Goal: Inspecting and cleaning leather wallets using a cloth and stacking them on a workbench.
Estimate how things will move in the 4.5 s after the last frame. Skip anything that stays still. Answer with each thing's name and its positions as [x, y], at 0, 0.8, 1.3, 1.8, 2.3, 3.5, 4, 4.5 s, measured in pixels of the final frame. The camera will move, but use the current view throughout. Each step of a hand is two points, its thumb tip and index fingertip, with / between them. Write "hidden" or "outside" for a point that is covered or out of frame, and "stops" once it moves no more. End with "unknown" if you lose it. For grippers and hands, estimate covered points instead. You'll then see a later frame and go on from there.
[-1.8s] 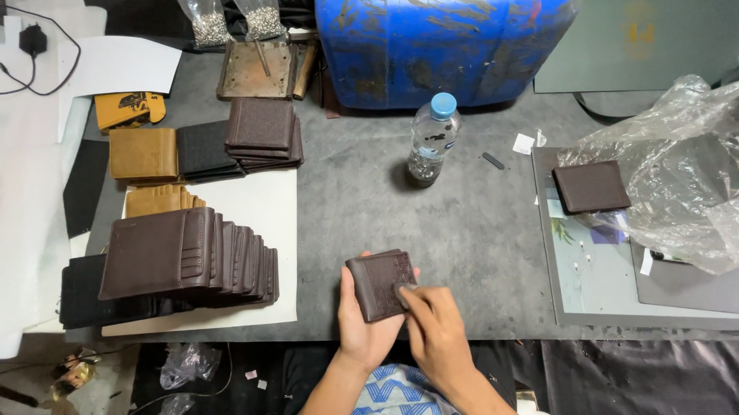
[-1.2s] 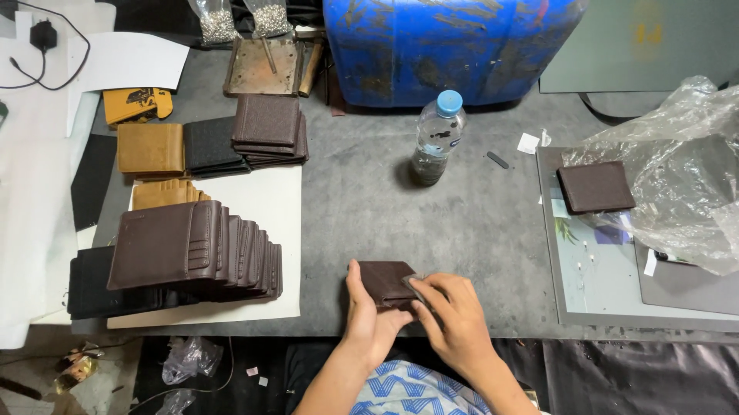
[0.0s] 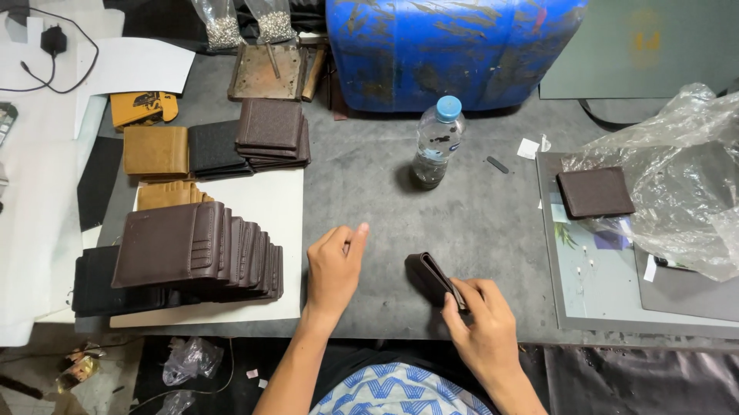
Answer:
dark brown leather wallet: [434, 280] [432, 280] [420, 276] [387, 279] [384, 272] [369, 284] [408, 273] [377, 298]
small grey-brown cloth: [460, 299] [457, 300] [434, 295] [409, 289] [374, 279] [403, 283] [382, 310] [359, 340]
left hand: [364, 232]/[355, 250] [387, 249]/[389, 232] [368, 256]/[384, 240] [348, 268]/[377, 254] [345, 272]/[374, 248] [328, 277]/[370, 244] [362, 274]/[399, 252] [353, 261]/[374, 269]
right hand: [450, 295]/[452, 281] [448, 294]/[449, 281] [440, 308]/[443, 290] [402, 327]/[398, 297] [367, 357]/[373, 287] [398, 322]/[403, 288] [369, 332]/[366, 276] [385, 387]/[364, 349]

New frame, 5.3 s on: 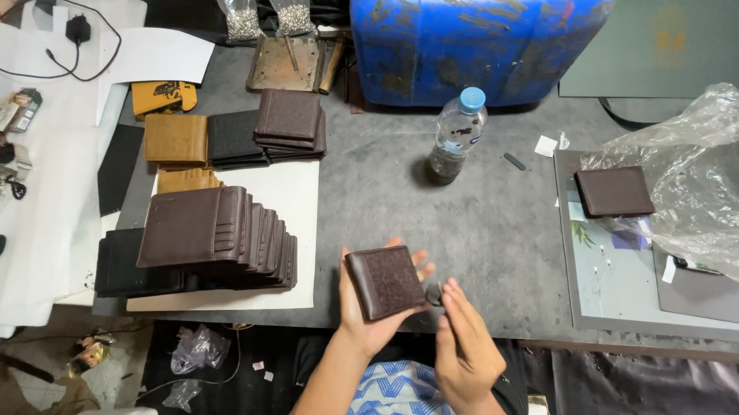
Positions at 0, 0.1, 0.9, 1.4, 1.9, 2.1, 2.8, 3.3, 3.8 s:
dark brown leather wallet: [386, 281] [390, 289] [398, 293] [428, 283] [406, 279] [406, 284] [395, 283] [421, 282] [404, 296]
small grey-brown cloth: [434, 295] [407, 283] [454, 298] [480, 286] [450, 293] [463, 273] [440, 254] [423, 255] [432, 257]
left hand: [344, 248]/[399, 244] [347, 254]/[411, 243] [347, 262]/[406, 243] [374, 264]/[407, 248] [377, 261]/[402, 232] [374, 266]/[406, 241] [364, 270]/[395, 250] [377, 276]/[398, 243] [364, 277]/[408, 257]
right hand: [442, 319]/[440, 299] [410, 333]/[416, 295] [473, 299]/[469, 300] [466, 285]/[467, 266] [452, 309]/[452, 294] [431, 311]/[434, 286] [398, 332]/[406, 268] [385, 353]/[379, 278] [440, 259]/[431, 249]

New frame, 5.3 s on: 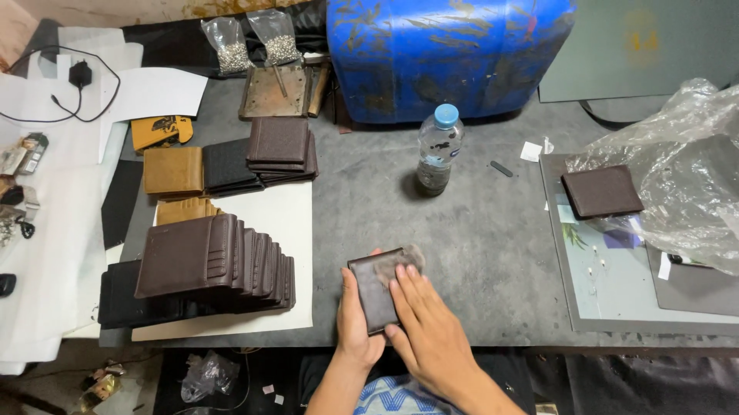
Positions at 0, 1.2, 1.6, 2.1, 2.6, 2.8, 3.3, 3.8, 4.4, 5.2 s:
dark brown leather wallet: [378, 292] [410, 306] [406, 299] [380, 266] [352, 264] [377, 262] [370, 262] [361, 258] [384, 271] [372, 277]
small grey-brown cloth: [400, 263] [460, 303] [446, 271] [407, 288] [380, 323] [382, 289] [357, 312] [380, 300] [390, 299] [379, 342]
left hand: [344, 272]/[380, 253] [398, 312]/[426, 293] [383, 280]/[436, 303] [365, 270]/[420, 262] [328, 267]/[389, 249] [350, 273]/[406, 262] [337, 264]/[393, 267] [341, 278]/[402, 260] [357, 281]/[427, 271] [335, 280]/[398, 253]
right hand: [391, 323]/[392, 280] [484, 270]/[453, 249] [463, 284]/[445, 264] [378, 357]/[387, 299] [376, 383]/[371, 324] [367, 360]/[364, 299] [355, 359]/[345, 317] [368, 339]/[368, 287] [390, 328]/[378, 299] [381, 368]/[373, 325]

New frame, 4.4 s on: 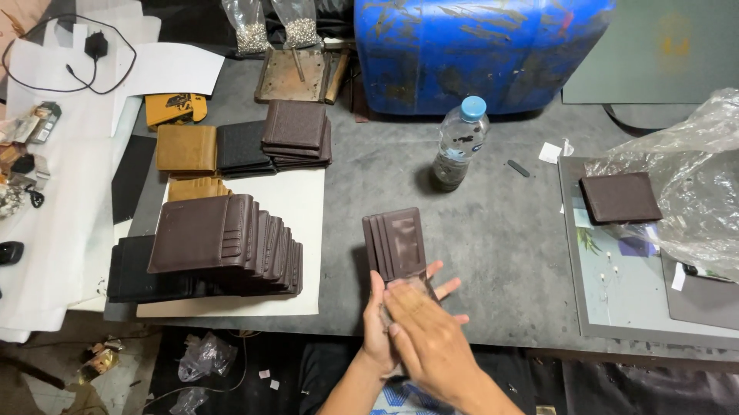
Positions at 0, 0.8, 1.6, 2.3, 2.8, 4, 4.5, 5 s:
dark brown leather wallet: [396, 261] [384, 266] [368, 269] [460, 322] [421, 290] [423, 315] [407, 254] [405, 266]
small grey-brown cloth: [402, 288] [387, 330] [435, 335] [501, 260] [503, 253] [448, 288] [414, 280] [425, 287]
left hand: [368, 268]/[439, 264] [346, 266]/[411, 244] [326, 271]/[383, 235] [425, 289]/[457, 289] [386, 267]/[458, 293] [404, 279]/[455, 291] [378, 260]/[446, 260] [372, 264]/[443, 252]
right hand: [400, 318]/[389, 288] [388, 356]/[383, 314] [444, 313]/[430, 296] [494, 269]/[479, 256] [504, 267]/[486, 252] [457, 314]/[443, 288] [410, 321]/[402, 285] [424, 313]/[430, 276]

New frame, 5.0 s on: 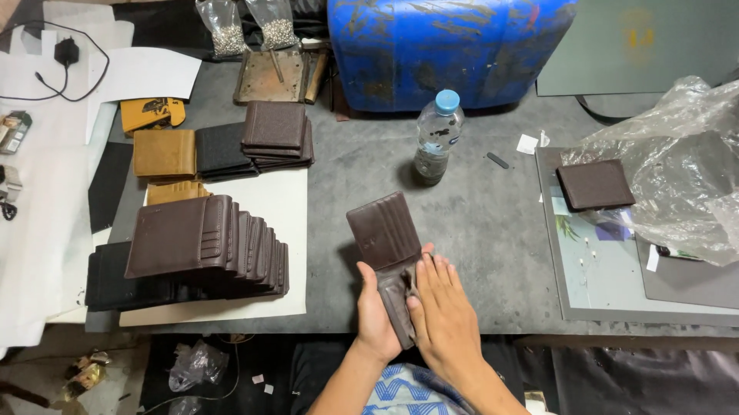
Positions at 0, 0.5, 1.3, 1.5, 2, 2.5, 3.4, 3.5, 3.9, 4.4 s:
dark brown leather wallet: [390, 261] [382, 254] [388, 267] [380, 259] [378, 257] [397, 279] [393, 303] [394, 306] [387, 275] [366, 250]
small grey-brown cloth: [410, 280] [378, 294] [413, 291] [403, 317] [385, 340] [485, 260] [437, 273] [431, 295] [413, 319] [451, 316]
left hand: [357, 260]/[427, 246] [345, 254]/[414, 240] [353, 257]/[429, 252] [347, 252]/[418, 242] [342, 252]/[410, 244] [382, 259]/[363, 283] [387, 272]/[404, 271] [386, 273]/[403, 274] [372, 253]/[387, 253] [345, 239]/[337, 235]
right hand: [410, 306]/[414, 269] [374, 343]/[364, 307] [422, 311]/[415, 281] [410, 336]/[401, 304] [391, 362]/[377, 331] [497, 257]/[486, 257] [441, 294]/[431, 275] [432, 315]/[420, 299] [426, 329]/[405, 326] [471, 313]/[451, 309]

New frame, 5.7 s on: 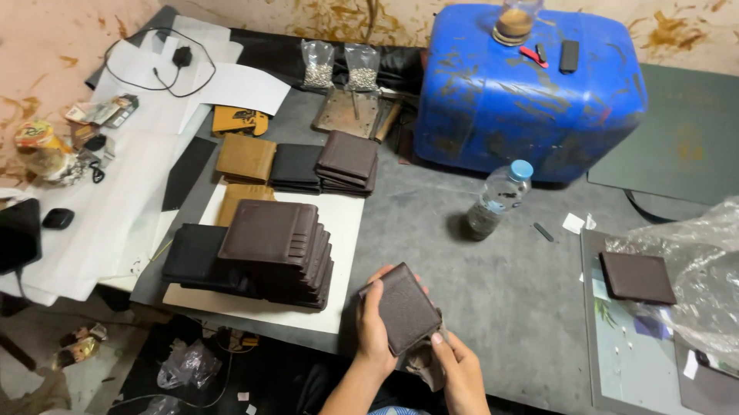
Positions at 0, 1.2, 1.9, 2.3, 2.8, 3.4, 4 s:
dark brown leather wallet: [401, 307] [383, 275] [387, 212] [406, 241] [369, 170] [347, 144] [347, 144]
small grey-brown cloth: [425, 361] [408, 323] [427, 216] [413, 206] [411, 183] [410, 241] [624, 337]
left hand: [380, 282]/[395, 270] [365, 288]/[375, 289] [382, 296]/[376, 277] [386, 255]/[395, 254] [371, 212]/[375, 203] [376, 283]/[383, 277] [474, 311]/[483, 313]
right hand: [436, 338]/[424, 327] [411, 299]/[402, 293] [417, 214]/[423, 226] [419, 201]/[407, 221] [399, 178]/[409, 190] [404, 242]/[402, 239] [610, 326]/[615, 317]

